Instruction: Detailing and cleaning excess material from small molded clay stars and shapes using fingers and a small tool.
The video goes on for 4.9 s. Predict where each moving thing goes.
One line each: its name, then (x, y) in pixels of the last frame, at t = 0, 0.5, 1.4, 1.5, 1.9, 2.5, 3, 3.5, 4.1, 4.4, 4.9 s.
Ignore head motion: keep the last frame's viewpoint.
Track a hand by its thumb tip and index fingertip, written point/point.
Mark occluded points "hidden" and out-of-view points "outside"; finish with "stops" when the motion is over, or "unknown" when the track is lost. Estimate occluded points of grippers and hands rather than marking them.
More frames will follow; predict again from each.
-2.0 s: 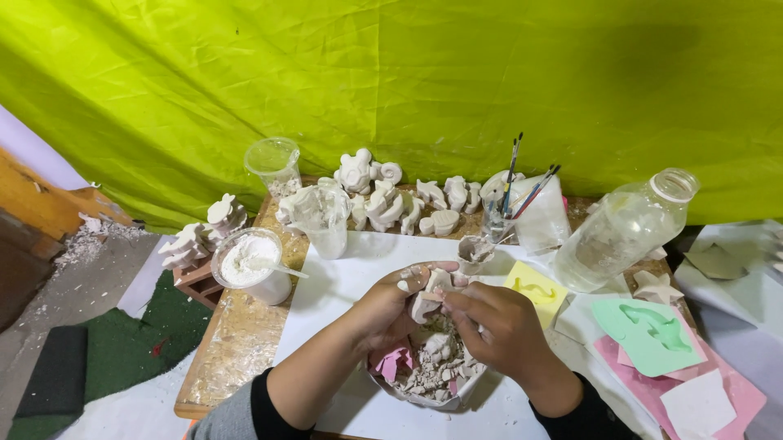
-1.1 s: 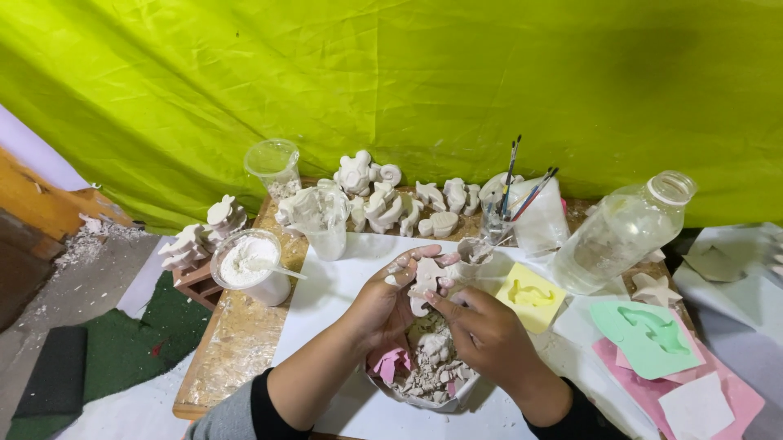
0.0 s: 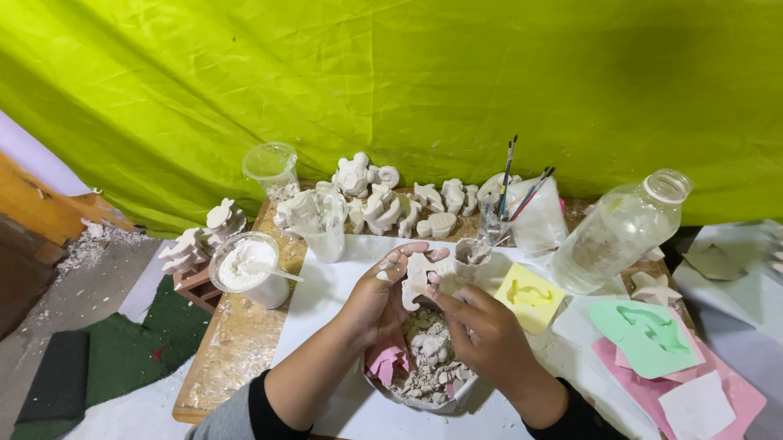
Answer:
white molded clay seahorse: (417, 280) (416, 280) (424, 290) (425, 290) (425, 294) (427, 298) (425, 298) stops
flat wooden craft stick: (426, 291) (418, 299) (433, 295) (435, 289) (442, 282) (442, 291) (443, 290) (444, 286) (443, 289) (442, 289) (435, 292)
left hand: (406, 258)/(427, 246) (405, 256)/(426, 245) (417, 272)/(438, 263) stops
right hand: (450, 318)/(431, 293) (448, 325)/(421, 304) (460, 316)/(434, 299) (463, 311)/(441, 296) (473, 311)/(443, 288) (468, 313)/(448, 293) (468, 313)/(441, 292) (464, 311)/(440, 287) (467, 313)/(441, 292) (464, 312)/(443, 294) (466, 319)/(436, 296)

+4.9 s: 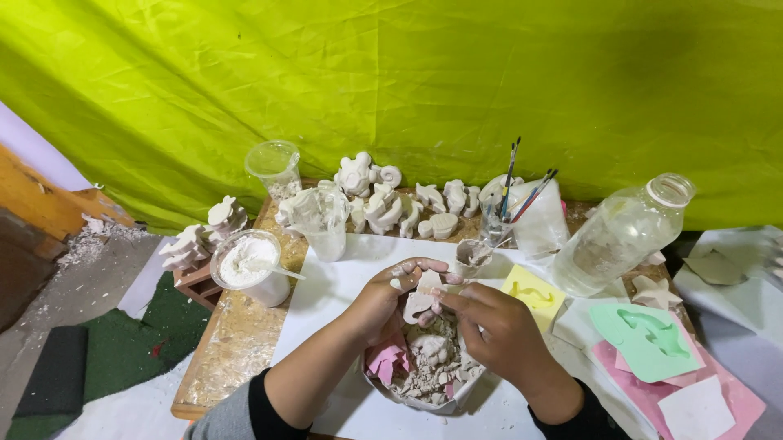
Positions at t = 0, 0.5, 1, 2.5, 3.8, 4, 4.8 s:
flat wooden craft stick: (437, 293) (432, 299) (436, 297) (431, 291) (423, 307) (428, 299) (421, 311)
left hand: (422, 274)/(443, 268) (420, 273)/(443, 269) (419, 272)/(442, 268) (411, 256)/(431, 257) stops
right hand: (467, 320)/(438, 297) (462, 323)/(437, 302) (467, 317)/(437, 300) (462, 320)/(436, 297) (456, 328)/(427, 310) (462, 322)/(432, 303) (457, 331)/(427, 314)

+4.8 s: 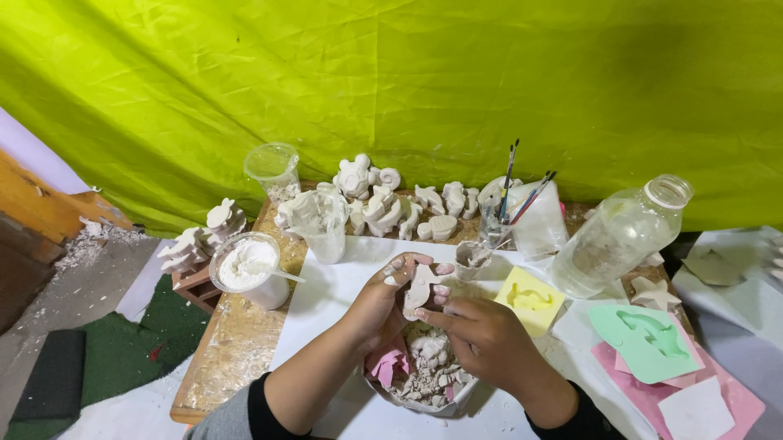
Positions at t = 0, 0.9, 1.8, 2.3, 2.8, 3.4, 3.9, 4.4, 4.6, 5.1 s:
flat wooden craft stick: (420, 313) (429, 297) (418, 317) (424, 311) (415, 326) (416, 323) (420, 327) (417, 320) (419, 331) (416, 325)
left hand: (410, 260)/(429, 262) (414, 265)/(433, 266) (408, 258)/(427, 260) (412, 264)/(429, 262) (413, 264)/(430, 266) (419, 271)/(433, 272) (419, 270)/(433, 273) (423, 277)/(437, 276) stops
right hand: (456, 333)/(426, 316) (458, 320)/(430, 299) (457, 335)/(425, 322) (458, 329)/(427, 314) (450, 341)/(422, 326) (449, 338)/(423, 323) (455, 341)/(426, 327) (450, 333)/(420, 319) (445, 340)/(424, 333) (451, 336)/(423, 324)

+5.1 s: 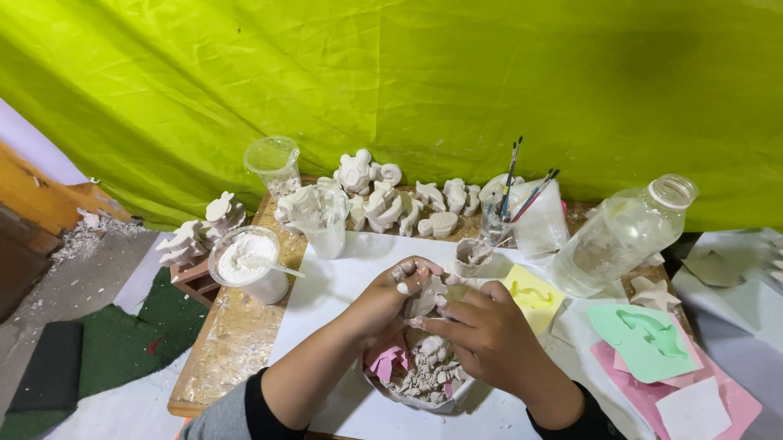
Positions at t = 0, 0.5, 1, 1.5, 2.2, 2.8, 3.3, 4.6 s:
white molded clay seahorse: (426, 299) (426, 298) (421, 292) (417, 285) (420, 287) (419, 285) (414, 280) (413, 282)
flat wooden craft stick: (417, 323) (416, 326) (415, 320) (416, 323) (442, 281) (426, 296) (433, 284) (445, 291)
left hand: (426, 272)/(439, 275) (424, 270)/(438, 277) (418, 263)/(433, 266) (408, 255)/(423, 257) (406, 255)/(425, 261) (408, 257)/(425, 260) (397, 248)/(415, 254) (400, 255)/(417, 256)
right hand: (451, 334)/(424, 322) (454, 335)/(424, 327) (456, 335)/(424, 325) (457, 337)/(424, 329) (470, 313)/(445, 284) (458, 324)/(432, 300) (461, 317)/(440, 294) (452, 307)/(442, 288)

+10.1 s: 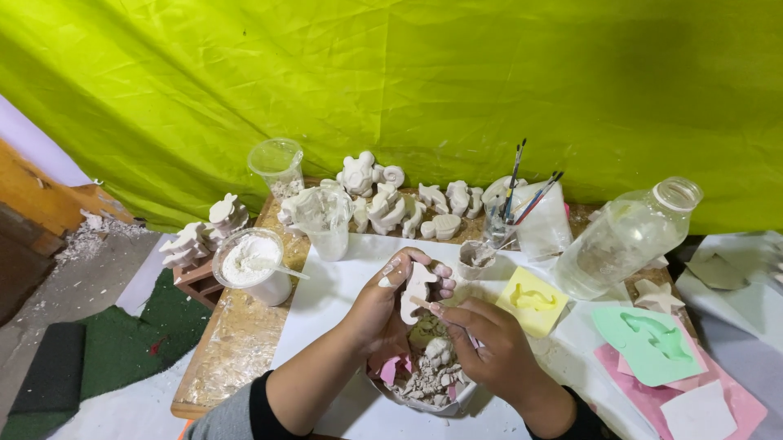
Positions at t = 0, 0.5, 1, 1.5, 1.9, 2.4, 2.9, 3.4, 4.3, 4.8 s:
white molded clay seahorse: (416, 291) (414, 286) (409, 277) (425, 282) (437, 285) (450, 270) (442, 280) (439, 286) (443, 280) (453, 273)
flat wooden craft stick: (432, 307) (429, 307) (421, 326) (436, 363) stops
left hand: (406, 259)/(426, 262) (401, 254)/(423, 255) (388, 251)/(413, 246) (421, 272)/(430, 245) (425, 269)/(444, 247) (436, 290)/(441, 250) (423, 273)/(431, 251) (429, 280)/(430, 257) (436, 284)/(430, 270) (433, 286)/(444, 267)
right hand: (453, 329)/(442, 316) (453, 334)/(431, 309) (438, 341)/(428, 330) (428, 328)/(451, 303) (431, 321)/(443, 291) (486, 278)/(476, 263) (458, 306)/(450, 279) (452, 311)/(446, 285) (452, 312)/(455, 280) (460, 300)/(464, 273)

